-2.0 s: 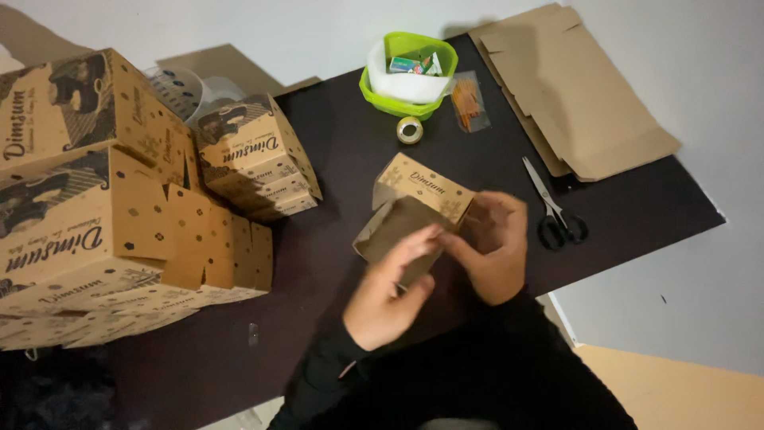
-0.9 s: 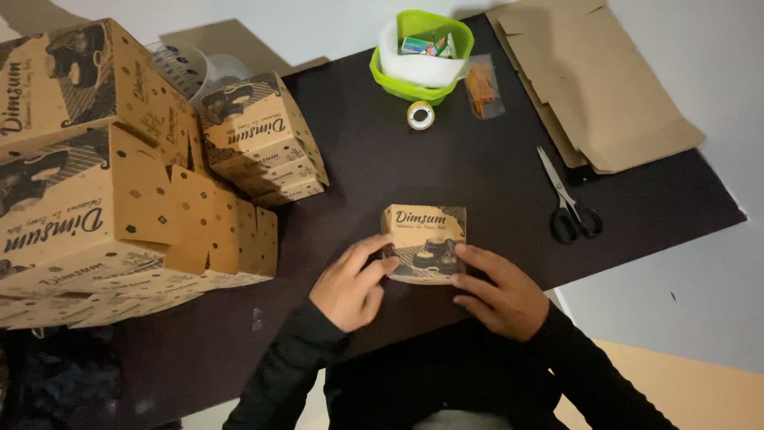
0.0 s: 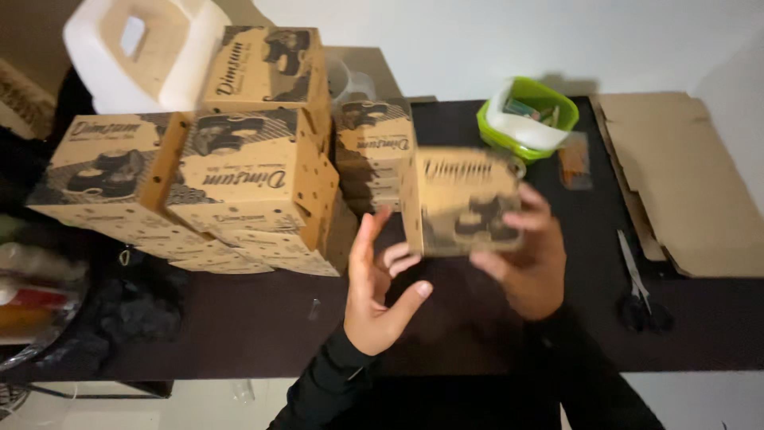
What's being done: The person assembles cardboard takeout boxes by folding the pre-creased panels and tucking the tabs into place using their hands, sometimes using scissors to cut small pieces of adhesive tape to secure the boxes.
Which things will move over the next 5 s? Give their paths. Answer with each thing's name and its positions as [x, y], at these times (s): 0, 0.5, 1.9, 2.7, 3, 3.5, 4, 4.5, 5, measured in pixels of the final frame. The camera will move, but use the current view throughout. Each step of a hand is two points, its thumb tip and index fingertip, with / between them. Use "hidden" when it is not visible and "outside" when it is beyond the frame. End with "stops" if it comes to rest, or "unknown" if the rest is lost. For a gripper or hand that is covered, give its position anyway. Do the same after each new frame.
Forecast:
assembled Dimsum takeout box: [463, 201] [377, 110] [360, 107] stops
die-cut cardboard box blank: [685, 182] [685, 182] [685, 182] outside outside outside [463, 269] [483, 282] [490, 293]
left hand: [420, 281]/[368, 220] [411, 274]/[396, 240] [438, 274]/[428, 244] [434, 276]/[424, 246] [432, 276]/[424, 247] [427, 275]/[418, 247] [433, 279]/[412, 246] [415, 308]/[372, 261] [484, 270]/[496, 254]
right hand: [475, 256]/[509, 221] [392, 141]/[406, 116] [691, 256]/[693, 243] outside outside [720, 321]/[740, 299] [522, 395]/[507, 379] [606, 354]/[591, 360] [668, 305]/[634, 283]

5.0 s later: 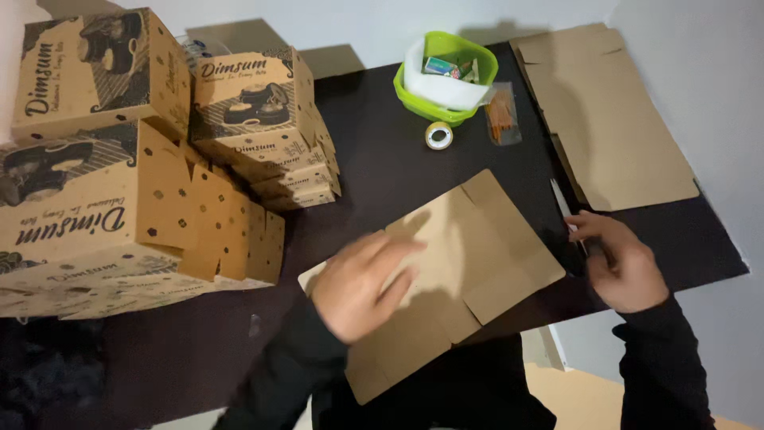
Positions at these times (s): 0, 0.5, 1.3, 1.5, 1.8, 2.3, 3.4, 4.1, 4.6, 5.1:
small roll of adhesive tape: [438, 135] [438, 135] [440, 130] [454, 136] [456, 165] [449, 201] [446, 246] [447, 277] [440, 232] [452, 214]
black-handled scissors: [571, 227] [571, 227] [568, 230] [569, 232] [572, 239] [598, 222] [509, 249] [522, 267] [574, 211] [563, 216]
left hand: [411, 269]/[422, 248] [437, 122]/[438, 96] [438, 108]/[442, 110] [445, 108]/[453, 111] [455, 154]/[453, 137] [467, 211]/[458, 190] [459, 261]/[443, 217] [466, 278]/[468, 233] [458, 221]/[435, 184] [449, 195]/[432, 168]
right hand: [607, 257]/[573, 241] [577, 228]/[569, 217] [572, 251]/[577, 237] [570, 259]/[582, 243] [577, 268]/[587, 244] [578, 259]/[587, 221] [508, 279]/[503, 240] [531, 296]/[515, 267] [584, 241]/[586, 218] [563, 231]/[564, 217]

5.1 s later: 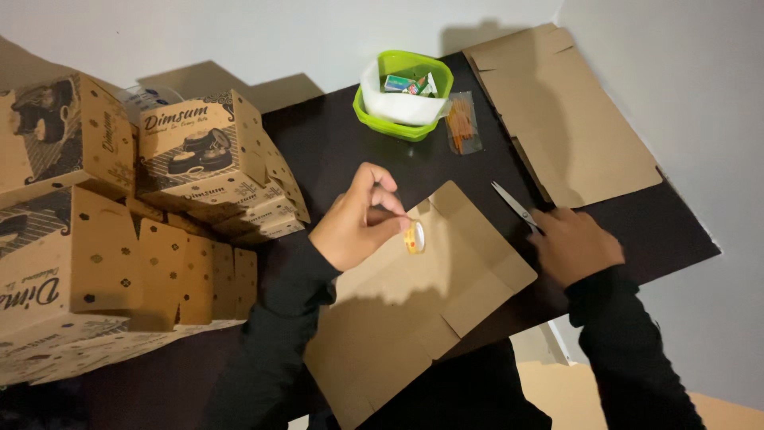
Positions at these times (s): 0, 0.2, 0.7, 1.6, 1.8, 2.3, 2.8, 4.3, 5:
die-cut cardboard box blank: [411, 301] [411, 301] [411, 301] [411, 301] [411, 301] [412, 300] [439, 322] [394, 270] [397, 270]
small roll of adhesive tape: [414, 238] [420, 208] [409, 148] stops
thin orange food pick: hidden hidden hidden hidden [477, 145] [502, 178] [539, 230] [367, 294] [370, 294]
left hand: [408, 220]/[388, 196] [410, 193]/[397, 162] [400, 120]/[392, 93] [368, 164]/[368, 157] [342, 252]/[343, 244] [321, 317]/[314, 279] [344, 388]/[348, 418] [331, 334]/[351, 313] [336, 327]/[337, 311]
right hand: [533, 237]/[533, 222] [437, 242]/[437, 209] [402, 160]/[410, 160] [467, 146]/[472, 148] [480, 148]/[485, 165] [509, 196]/[514, 199] [531, 257]/[535, 260] [366, 314]/[365, 318] [360, 287]/[371, 292]

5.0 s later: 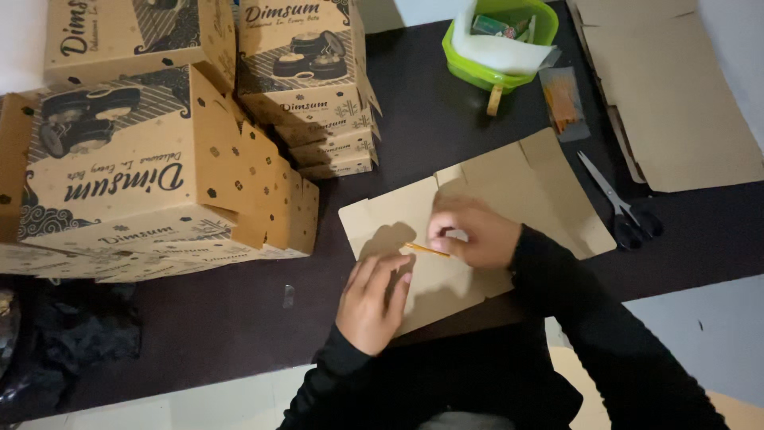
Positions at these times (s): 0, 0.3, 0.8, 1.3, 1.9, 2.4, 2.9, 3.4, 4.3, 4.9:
die-cut cardboard box blank: [475, 227] [475, 228] [474, 225] [479, 222] [484, 226] [488, 227] [478, 229] [477, 237] [474, 239] [460, 239]
left hand: [405, 275]/[407, 259] [407, 278]/[409, 262] [429, 292]/[425, 261] [439, 301]/[430, 259] [526, 291]/[531, 270] [601, 265]/[581, 237] [576, 230]/[580, 218] [579, 247]/[591, 236] [569, 260]/[575, 250] [575, 264]/[574, 256]
right hand: [429, 239]/[438, 246] [422, 238]/[433, 242] [420, 236]/[425, 238] [443, 210]/[432, 202] [618, 252]/[610, 237] [598, 235]/[590, 225] [576, 266]/[587, 257] [570, 258]/[574, 275] [565, 258]/[566, 274] [593, 233]/[604, 248]

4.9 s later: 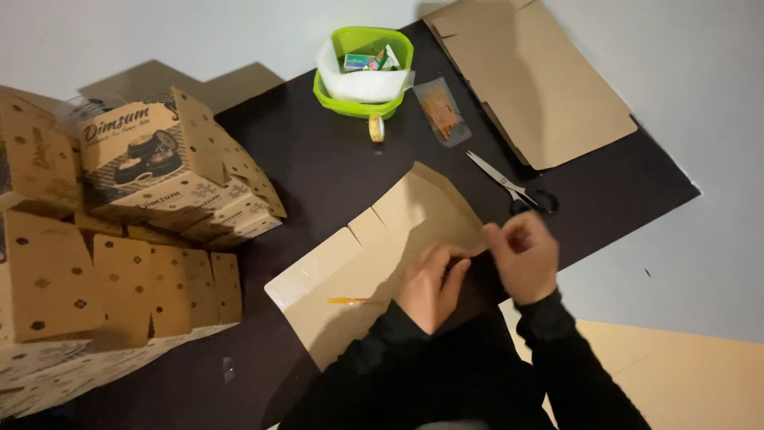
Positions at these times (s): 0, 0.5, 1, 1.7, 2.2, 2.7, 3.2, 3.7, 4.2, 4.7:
die-cut cardboard box blank: [377, 263] [387, 263] [463, 182] [416, 162] [435, 167] [461, 168] [465, 172] [469, 199] stops
left hand: [470, 260]/[469, 253] [456, 251]/[445, 237] [499, 292]/[494, 260] [465, 288]/[460, 296] [438, 290]/[431, 298] [453, 292]/[451, 283] [464, 305]/[461, 274] [456, 306]/[463, 262] [482, 288]/[460, 269] [460, 260]/[456, 255]
right hand: [489, 224]/[502, 235] [457, 186]/[463, 170] [601, 244]/[623, 255] [468, 296]/[473, 286] [479, 271]/[476, 274] [469, 284]/[471, 299] [451, 287]/[472, 292] [505, 242]/[531, 234] [476, 253]/[487, 246] [461, 278]/[476, 265]

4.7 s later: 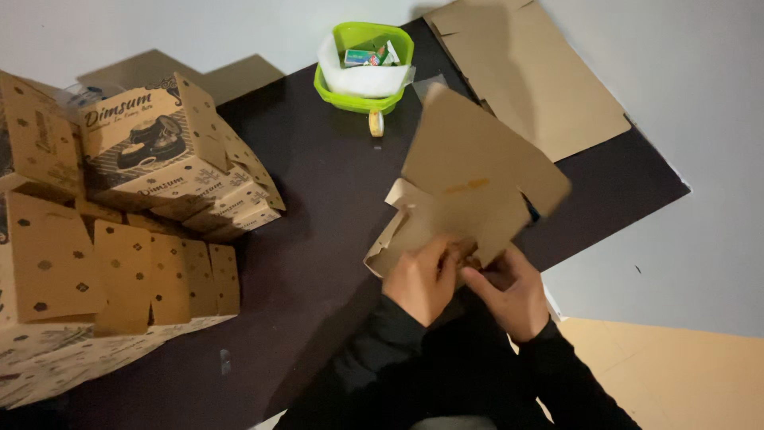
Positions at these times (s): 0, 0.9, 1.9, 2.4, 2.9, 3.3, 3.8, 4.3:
die-cut cardboard box blank: [466, 197] [449, 201] [439, 210] [422, 214] [411, 248] [421, 242] [465, 229] [449, 256]
left hand: [460, 253]/[455, 248] [446, 262]/[448, 249] [446, 265]/[453, 250] [456, 268]/[450, 260] [472, 276]/[457, 273] [460, 288]/[453, 270] [436, 284]/[442, 281] [374, 279]/[381, 281]
right hand: [459, 271]/[474, 259] [470, 270]/[472, 279] [471, 271]/[474, 284] [470, 277]/[470, 287] [469, 286]/[469, 292] [472, 285]/[468, 298] [487, 271]/[478, 259] [481, 244]/[471, 218]

